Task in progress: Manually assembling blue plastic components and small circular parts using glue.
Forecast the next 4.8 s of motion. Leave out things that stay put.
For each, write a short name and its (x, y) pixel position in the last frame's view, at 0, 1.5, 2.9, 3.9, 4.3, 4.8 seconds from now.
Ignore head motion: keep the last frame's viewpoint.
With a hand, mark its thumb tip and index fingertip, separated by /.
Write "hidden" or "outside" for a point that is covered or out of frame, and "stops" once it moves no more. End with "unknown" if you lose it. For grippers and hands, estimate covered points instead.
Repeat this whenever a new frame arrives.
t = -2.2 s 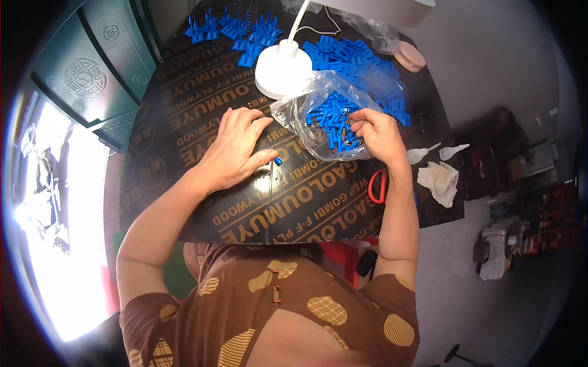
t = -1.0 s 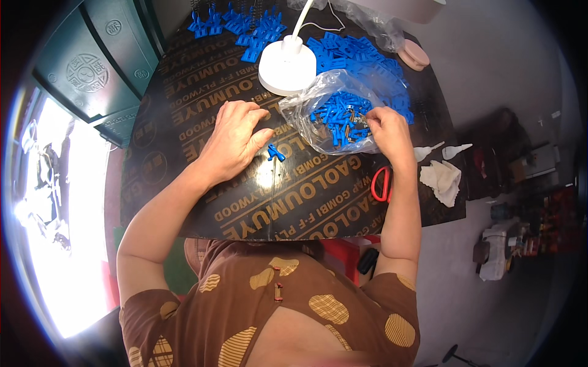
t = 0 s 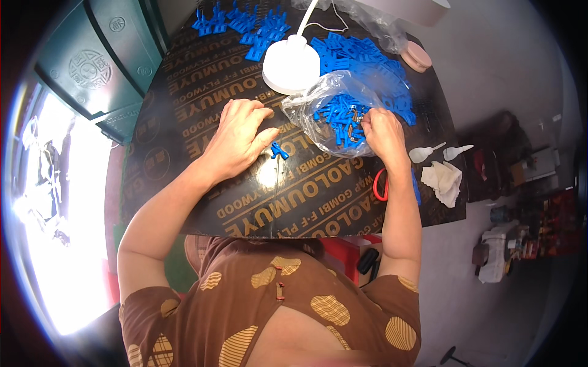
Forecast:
small brass pin: hidden hidden hidden hidden (358, 112) (307, 136)
left hand: (271, 132)/(268, 113) (270, 137)/(267, 114) (270, 136)/(268, 115) (270, 136)/(267, 116) (268, 133)/(268, 116) (276, 143)/(281, 132)
right hand: (366, 122)/(370, 122) (298, 157)/(301, 157) (357, 119)/(363, 120) (366, 122)/(368, 120) (361, 118)/(365, 116) (317, 141)/(322, 138)

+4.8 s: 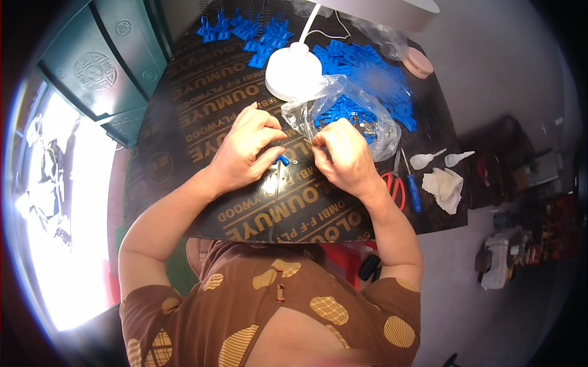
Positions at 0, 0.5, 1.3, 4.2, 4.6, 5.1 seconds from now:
small brass pin: (308, 142) (291, 147) (268, 154) hidden (268, 150) (267, 155)
left hand: (277, 149)/(281, 138) (284, 161)/(288, 153) (259, 152)/(254, 150) (275, 170)/(261, 154) (274, 166)/(257, 152) (266, 133)/(251, 137)
right hand: (318, 147)/(322, 144) (303, 160)/(306, 156) (313, 151)/(314, 143) unknown

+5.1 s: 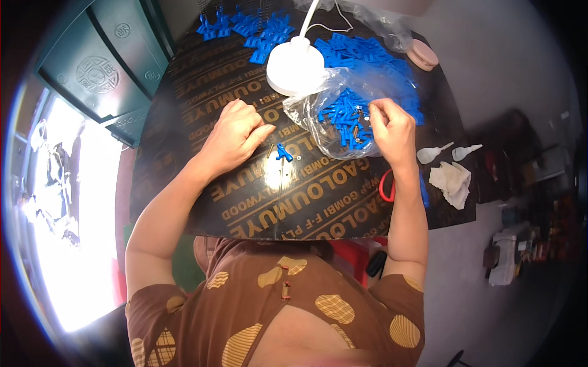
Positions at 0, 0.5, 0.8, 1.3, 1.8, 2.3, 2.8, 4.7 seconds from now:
right hand: (373, 109)/(373, 109) (373, 120)/(372, 122) (376, 130)/(381, 136) (376, 125)/(375, 126) (385, 120)/(380, 116) (379, 125)/(376, 122) (377, 127)/(375, 123) (408, 75)/(406, 69)

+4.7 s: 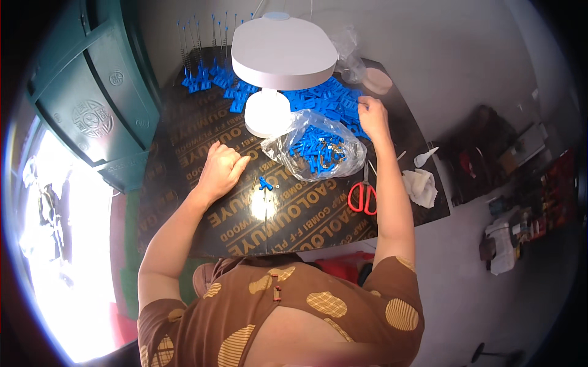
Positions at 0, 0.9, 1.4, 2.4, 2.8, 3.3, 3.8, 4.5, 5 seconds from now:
blue square plate with round hole: hidden (339, 96) (273, 166) (226, 192) stops
blue ribbed plastic plate: hidden hidden hidden hidden hidden (312, 99) (295, 124) (247, 217) hidden
left hand: (247, 160)/(238, 167) (245, 161)/(237, 167) (276, 189)/(278, 165) (224, 208)/(213, 191) (229, 206)/(217, 183) (231, 219)/(222, 192) (219, 208)/(211, 187) (243, 228)/(247, 208) (195, 195)/(193, 184)
right hand: (362, 103)/(361, 98) (341, 94)/(335, 92) (272, 173)/(264, 153) (314, 101)/(321, 102) (314, 102)/(319, 102) (315, 99)/(320, 99) (305, 130)/(315, 134) (259, 217)/(264, 214) (281, 223)/(287, 221)

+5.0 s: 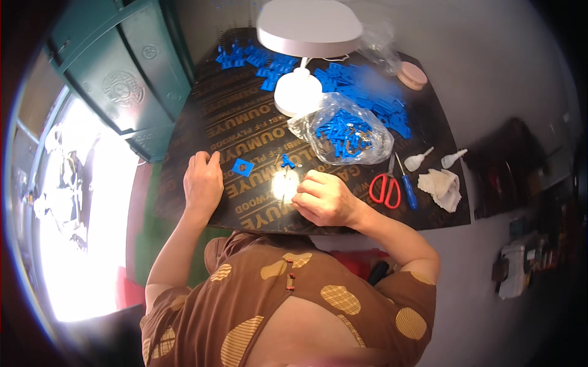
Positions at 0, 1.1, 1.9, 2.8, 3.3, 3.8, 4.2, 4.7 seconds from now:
left hand: (217, 167)/(216, 155) (225, 187)/(225, 177) (221, 188)/(226, 180) stops
right hand: (298, 202)/(304, 201) (440, 130)/(440, 132) (428, 127)/(430, 129) (429, 123)/(431, 127) (421, 125)/(423, 131) (423, 122)/(425, 120) (422, 122)/(424, 121) (430, 110)/(432, 110)

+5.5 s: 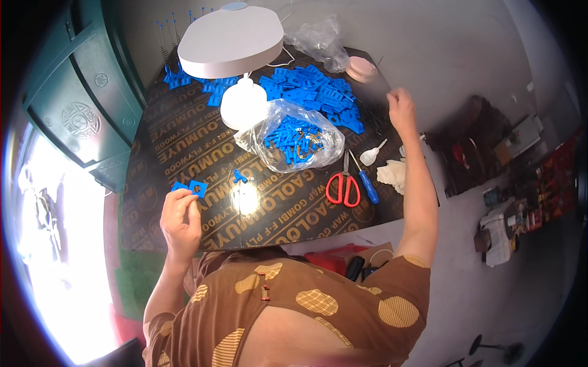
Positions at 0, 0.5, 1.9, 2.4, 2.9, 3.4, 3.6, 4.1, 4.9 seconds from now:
black coiled wire spring: (377, 84) (354, 96) (264, 162) (264, 164) (267, 174) (261, 182) (255, 179) (249, 176) (271, 185)
second black coiled wire spring: (379, 75) (356, 84) (275, 136) (272, 139) (273, 140) (357, 111) (379, 112) (374, 116) hidden
left hand: (191, 203)/(194, 197) (274, 174)/(275, 149) (260, 188)/(264, 188) (261, 195)/(267, 197) (263, 209)/(269, 207) (260, 214)/(264, 215) (255, 210)/(259, 211) (250, 205)/(254, 208) (268, 208)/(271, 209)
right hand: (388, 94)/(392, 95) (368, 119)/(370, 123) (298, 168)/(301, 170) (300, 167)/(303, 166) (304, 164)/(307, 163) (366, 123)/(366, 125) (390, 111)/(390, 114) (385, 112)/(387, 113) (279, 187)/(276, 182)

